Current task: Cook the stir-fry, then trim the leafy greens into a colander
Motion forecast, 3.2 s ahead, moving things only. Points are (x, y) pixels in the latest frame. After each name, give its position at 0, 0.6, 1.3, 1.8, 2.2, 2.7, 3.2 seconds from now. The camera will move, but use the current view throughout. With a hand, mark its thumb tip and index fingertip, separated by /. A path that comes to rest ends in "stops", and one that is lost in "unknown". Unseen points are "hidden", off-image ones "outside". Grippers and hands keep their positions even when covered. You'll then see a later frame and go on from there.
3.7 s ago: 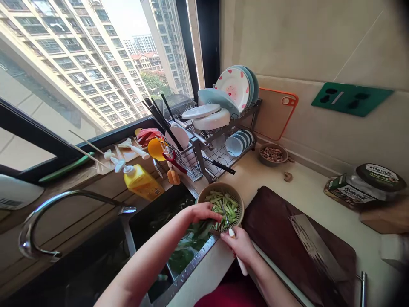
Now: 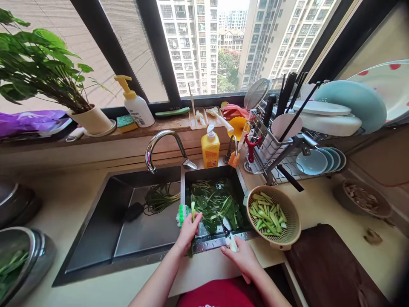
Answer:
white-handled kitchen scissors: (230, 240) (296, 233) (248, 216) (235, 218) (239, 212) (224, 216) (226, 229)
small bunch of leafy greens: (192, 222) (277, 187) (209, 226) (209, 222) (216, 225) (146, 231) (48, 240)
left hand: (202, 212)/(200, 217) (285, 196)/(280, 196) (215, 210)/(219, 209) (214, 209)/(215, 216) (222, 220)/(221, 229) (145, 216)/(151, 223) (56, 233)/(63, 237)
right hand: (224, 248)/(227, 248) (297, 244)/(304, 247) (235, 220)/(240, 217) (225, 225)/(229, 221) (228, 218)/(231, 214) (213, 227)/(218, 219) (213, 234)/(219, 230)

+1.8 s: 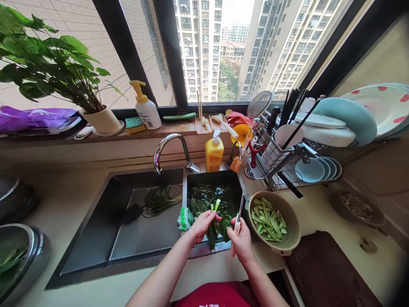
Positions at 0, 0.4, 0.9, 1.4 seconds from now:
white-handled kitchen scissors: (238, 222) (242, 216) (227, 220) (230, 232)
small bunch of leafy greens: (213, 225) (219, 227) (152, 231) (52, 237)
left hand: (217, 212)/(218, 219) (225, 222)/(225, 232) (152, 216)/(156, 224) (62, 230)/(66, 235)
right hand: (228, 228)/(232, 224) (231, 221)/(234, 217) (217, 230)/(221, 223) (216, 237)/(221, 233)

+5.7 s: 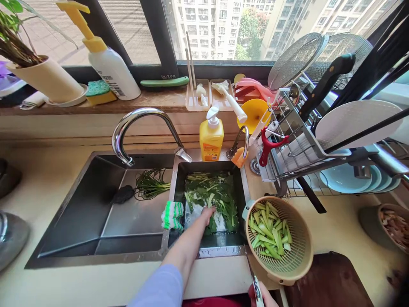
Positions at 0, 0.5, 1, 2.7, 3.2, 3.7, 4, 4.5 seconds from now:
white-handled kitchen scissors: hidden hidden (251, 283) (247, 227) (252, 230) (257, 228) (256, 230) (262, 222)
bunch of broad leafy greens: hidden (204, 200) (204, 207) (208, 252) (212, 243) (218, 254) (217, 253) (224, 250)
left hand: (217, 207)/(215, 206) (208, 199)/(208, 198) (210, 207)/(208, 206) (224, 253)/(223, 254) (224, 241)/(226, 244) (228, 251)/(233, 256) (230, 249)/(229, 256) (226, 228)/(234, 251)

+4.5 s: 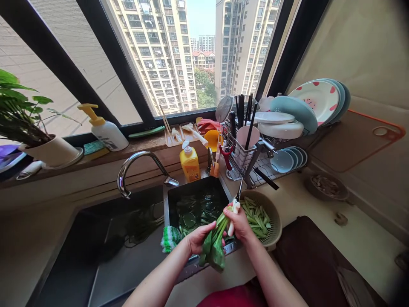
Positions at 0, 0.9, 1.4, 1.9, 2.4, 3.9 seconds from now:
white-handled kitchen scissors: (236, 205) (240, 207) (238, 209) (242, 205) (236, 210) (231, 213)
bunch of broad leafy greens: (217, 236) (218, 226) (214, 230) (211, 233) (216, 232) (215, 232)
left hand: (216, 221)/(225, 235) (217, 219)/(225, 230) (215, 219)/(222, 231) (213, 220)/(216, 238) (217, 222)/(221, 242) (215, 223)/(214, 240)
right hand: (224, 210)/(230, 206) (228, 211)/(231, 208) (228, 215)/(230, 208) (231, 211)/(230, 211) (223, 220)/(228, 217) (224, 221)/(225, 216)

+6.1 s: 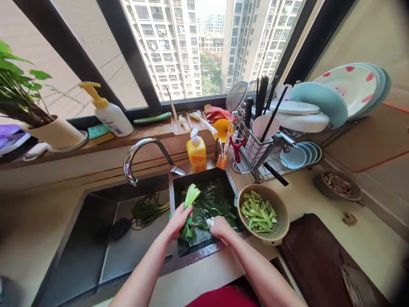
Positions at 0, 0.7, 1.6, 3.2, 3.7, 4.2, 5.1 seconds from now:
white-handled kitchen scissors: (210, 222) (265, 233) (222, 234) (238, 231) (240, 234) (237, 236) (238, 232)
bunch of broad leafy greens: (189, 209) (255, 214) outside hidden hidden hidden hidden
left hand: (195, 205)/(191, 209) (266, 219)/(258, 218) outside (209, 223)/(211, 222) (207, 208)/(206, 209) unknown
right hand: (210, 230)/(211, 228) (256, 237)/(258, 240) (212, 249)/(215, 245) (233, 240)/(233, 234) (235, 245)/(235, 238) (232, 244)/(232, 238) (231, 239)/(234, 236)

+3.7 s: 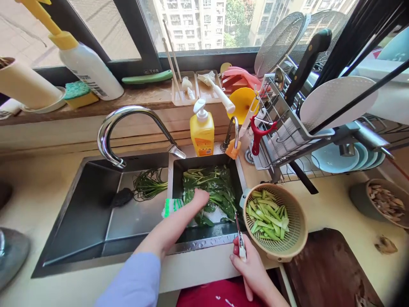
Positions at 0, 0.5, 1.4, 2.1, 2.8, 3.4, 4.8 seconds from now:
white-handled kitchen scissors: (241, 243) (237, 244) (239, 240) (243, 242) (239, 247) (232, 230) (231, 230)
handful of leafy green stalks: hidden hidden (193, 196) (220, 209) (205, 180) (202, 205) (202, 204)
right hand: (233, 256)/(234, 246) (229, 254)/(230, 245) (229, 247)/(233, 242) (233, 251)/(236, 245) (229, 256)/(231, 250) (223, 236)/(227, 235) (218, 244)/(222, 235)

